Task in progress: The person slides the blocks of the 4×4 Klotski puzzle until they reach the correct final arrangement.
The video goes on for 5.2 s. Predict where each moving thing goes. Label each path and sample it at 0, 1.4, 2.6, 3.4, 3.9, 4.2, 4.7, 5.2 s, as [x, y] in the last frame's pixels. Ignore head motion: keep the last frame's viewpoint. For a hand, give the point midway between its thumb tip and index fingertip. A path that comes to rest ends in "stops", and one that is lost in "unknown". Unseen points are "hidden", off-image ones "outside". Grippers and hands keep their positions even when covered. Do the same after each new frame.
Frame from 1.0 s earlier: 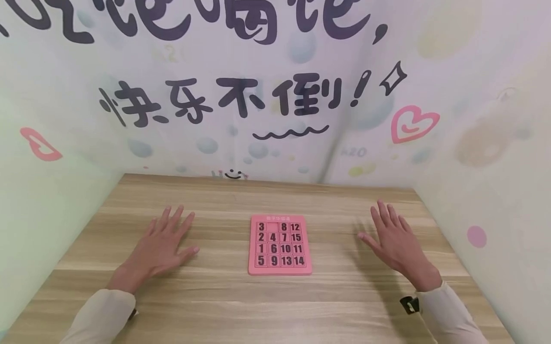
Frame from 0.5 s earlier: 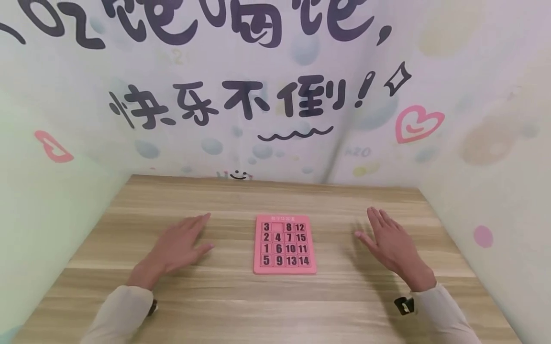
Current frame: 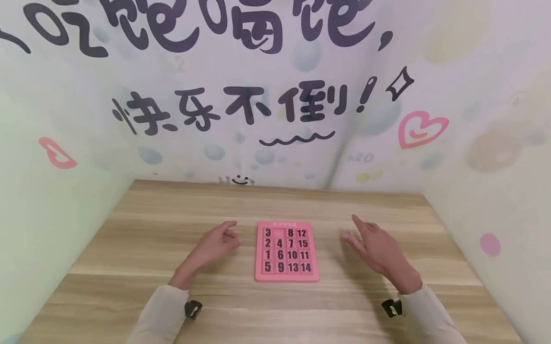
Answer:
left hand: [238, 232] [259, 241] [259, 242] [258, 236] [259, 236] stops
right hand: [348, 228] [318, 222] [309, 220] [304, 222] [295, 233] [288, 239] stops

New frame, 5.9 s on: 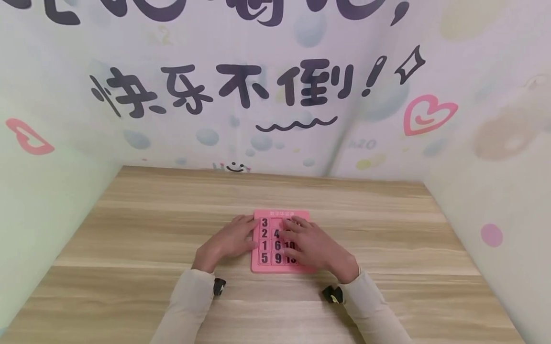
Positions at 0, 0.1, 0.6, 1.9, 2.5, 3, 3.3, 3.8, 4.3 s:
pink number 4 tile: [276, 233] [276, 233] [277, 234] [277, 227] [277, 223] stops
pink number 6 tile: [277, 246] [277, 246] [277, 246] [277, 246] [277, 246] [277, 246] [277, 245] [277, 238] [277, 233]
right hand: [278, 242] [277, 243] [276, 245] [277, 238] [279, 231] [290, 240] [290, 245] [290, 241] [284, 240]

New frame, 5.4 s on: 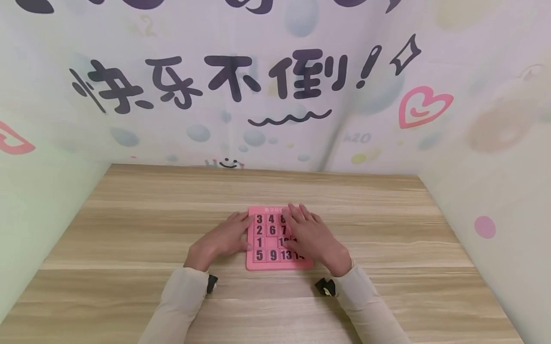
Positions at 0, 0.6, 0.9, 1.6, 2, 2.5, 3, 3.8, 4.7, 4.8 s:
pink number 10 tile: [284, 243] [284, 242] [280, 242] [273, 242] stops
right hand: [282, 226] [285, 222] [285, 224] [277, 227] [282, 223] [299, 222] unknown

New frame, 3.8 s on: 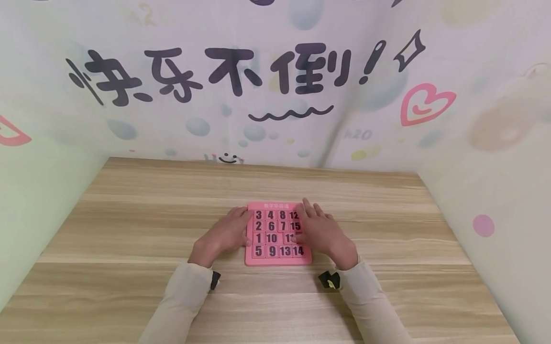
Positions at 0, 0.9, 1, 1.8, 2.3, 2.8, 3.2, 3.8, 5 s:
pink number 15 tile: [295, 226] [295, 226] [295, 226] [295, 226] [296, 226] [295, 230] [296, 235] [297, 239] hidden
right hand: [294, 220] [293, 221] [293, 221] [289, 224] [296, 233] [297, 240] [300, 247] [300, 243] [289, 228]

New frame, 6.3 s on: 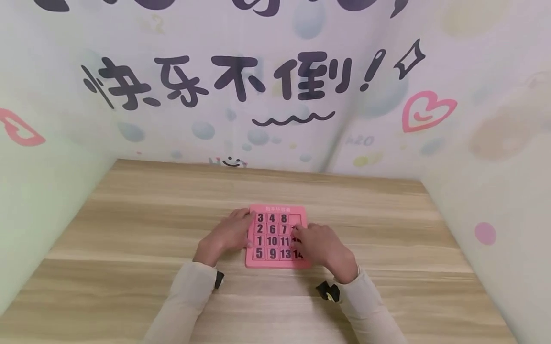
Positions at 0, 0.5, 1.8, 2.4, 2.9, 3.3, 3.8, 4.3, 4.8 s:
pink number 8 tile: [284, 218] [284, 218] [295, 220] stops
right hand: [292, 242] [277, 231] [286, 230] [284, 228] [274, 227] [266, 226] [268, 227] [271, 228] [274, 228]

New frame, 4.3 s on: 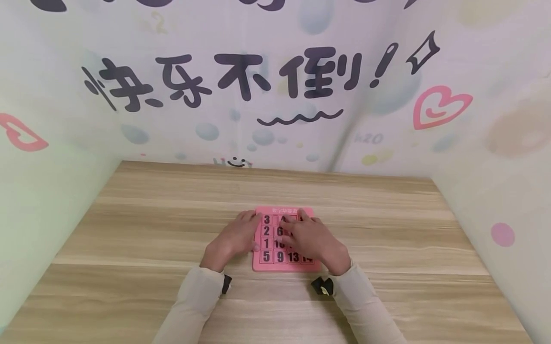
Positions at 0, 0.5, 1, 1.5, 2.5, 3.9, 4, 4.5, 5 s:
pink number 3 tile: [267, 220] [267, 220] [267, 220] [267, 220] [272, 220] [277, 220] stops

